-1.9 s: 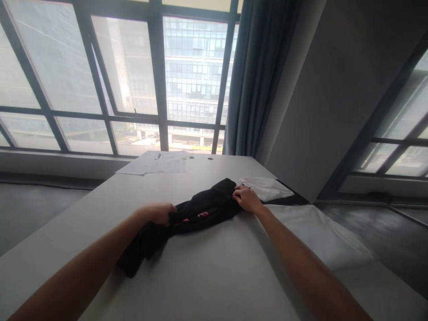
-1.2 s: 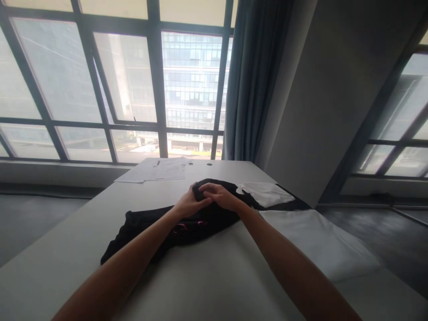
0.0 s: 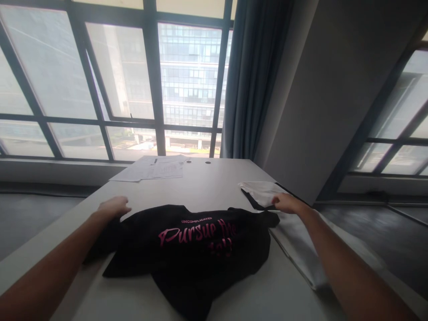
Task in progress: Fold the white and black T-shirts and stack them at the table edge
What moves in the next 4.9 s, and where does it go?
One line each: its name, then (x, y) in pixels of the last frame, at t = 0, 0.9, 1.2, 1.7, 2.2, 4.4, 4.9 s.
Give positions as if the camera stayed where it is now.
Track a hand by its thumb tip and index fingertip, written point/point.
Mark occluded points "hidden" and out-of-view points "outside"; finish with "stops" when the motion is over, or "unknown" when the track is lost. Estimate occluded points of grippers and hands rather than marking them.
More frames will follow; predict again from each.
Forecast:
black T-shirt with pink lettering: (194, 250) (194, 263) (185, 208) (186, 199) (185, 199) (188, 219) (187, 217)
left hand: (134, 207)/(131, 205) (141, 230)/(155, 221) (173, 156)/(169, 144) (175, 212)/(172, 201) (142, 223)/(148, 205) (148, 179)/(140, 182) (139, 175)/(135, 174)
right hand: (272, 205)/(272, 205) (261, 211)/(256, 208) (226, 156)/(231, 145) (205, 219)/(207, 205) (218, 222)/(222, 211) (221, 219)/(220, 211) (221, 219)/(220, 210)

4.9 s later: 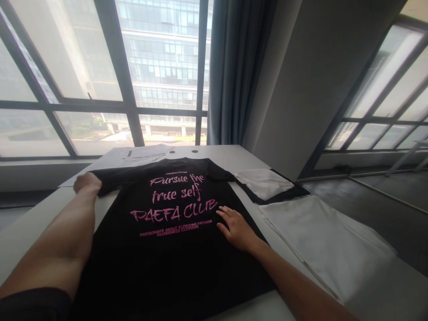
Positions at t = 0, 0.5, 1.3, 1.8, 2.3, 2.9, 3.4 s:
black T-shirt with pink lettering: (174, 226) (179, 228) (180, 224) (179, 225) (172, 228) (172, 224) (167, 235)
right hand: (218, 225)/(215, 212) (214, 211)/(213, 205) (225, 179)/(225, 173) (202, 157)/(208, 161) unknown

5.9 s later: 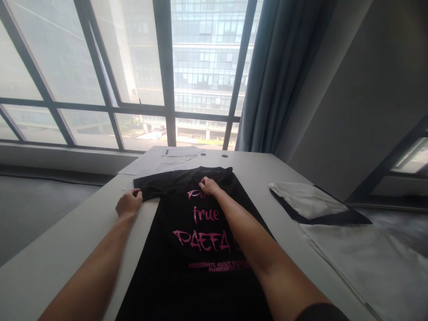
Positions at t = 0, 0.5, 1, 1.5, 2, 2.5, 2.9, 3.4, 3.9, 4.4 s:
black T-shirt with pink lettering: (201, 236) (201, 236) (205, 235) (228, 234) (226, 235) (225, 236) (224, 235) (221, 236) (226, 236) (230, 240)
left hand: (141, 192)/(139, 191) (142, 192)/(136, 183) (148, 182)/(145, 177) (233, 165)/(233, 159) (218, 182)/(222, 176) (205, 175)/(205, 174) (213, 179)/(217, 172) (223, 180)/(221, 179) (222, 189)/(221, 181) (216, 223)/(211, 209)
right hand: (199, 181)/(201, 181) (211, 186)/(215, 179) (246, 200)/(245, 198) (250, 203)/(249, 201) stops

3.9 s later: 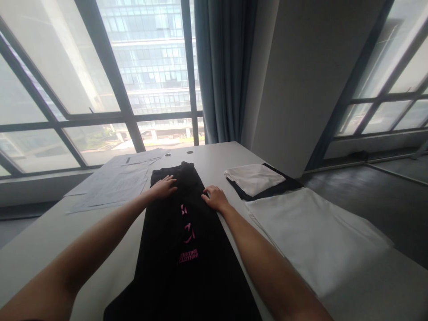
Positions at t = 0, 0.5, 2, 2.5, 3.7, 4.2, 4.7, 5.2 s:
black T-shirt with pink lettering: (183, 232) (185, 235) (182, 231) (183, 232) (182, 230) (178, 210) (178, 212) (176, 217)
left hand: (177, 188)/(177, 180) (166, 224)/(164, 211) (162, 223)/(165, 213) (162, 223)/(164, 213) (157, 217)/(160, 211) (159, 217)/(160, 223) (159, 263)/(168, 245) (163, 306)/(173, 278)
right hand: (202, 196)/(203, 193) (207, 197)/(204, 198) (180, 177)/(183, 177) (192, 181)/(197, 175) (170, 196)/(174, 188) (174, 181)/(179, 175) (190, 218)/(195, 206) (194, 256)/(198, 237)

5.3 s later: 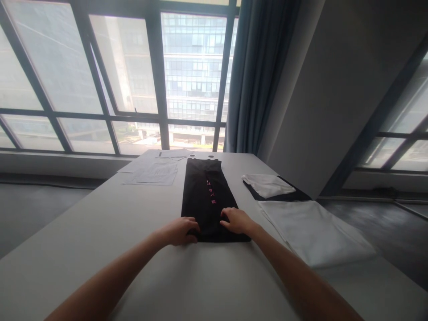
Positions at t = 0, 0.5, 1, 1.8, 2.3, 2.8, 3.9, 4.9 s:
left hand: (196, 241)/(201, 236) (181, 225)/(184, 227) (188, 245)/(196, 219) (177, 225)/(189, 214) (179, 240)/(183, 237) (177, 229)/(183, 227) (179, 181)/(184, 179) (183, 182)/(185, 181)
right hand: (221, 223)/(221, 218) (226, 210)/(222, 210) (215, 222)/(215, 216) (206, 210)/(204, 210) (212, 221)/(207, 223) (248, 251)/(231, 232) (229, 178)/(226, 181) (228, 184)/(224, 182)

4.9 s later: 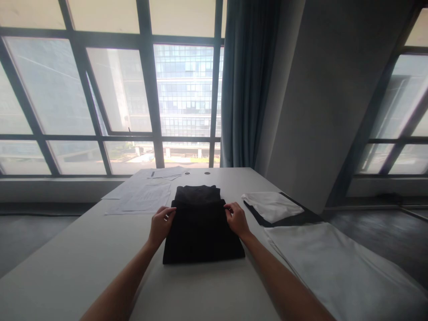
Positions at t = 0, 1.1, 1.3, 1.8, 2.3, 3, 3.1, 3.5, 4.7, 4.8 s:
black T-shirt with pink lettering: (202, 225) (200, 224) (200, 227) (201, 232) (200, 248) stops
left hand: (174, 212)/(177, 210) (184, 232)/(180, 219) (174, 283)/(182, 242) (171, 261)/(172, 262) (167, 212)/(166, 219) (195, 244)/(196, 232) (190, 239)/(189, 227) (185, 235)/(182, 222) (167, 234)/(169, 228) (167, 233)/(169, 228)
right hand: (227, 210)/(223, 208) (217, 229)/(223, 219) (224, 238)/(221, 229) (241, 255)/(240, 259) (229, 207)/(228, 208) (198, 237)/(203, 225) (203, 234)/(212, 221) (210, 229)/(220, 217) (220, 238)/(222, 233) (226, 238)/(227, 226)

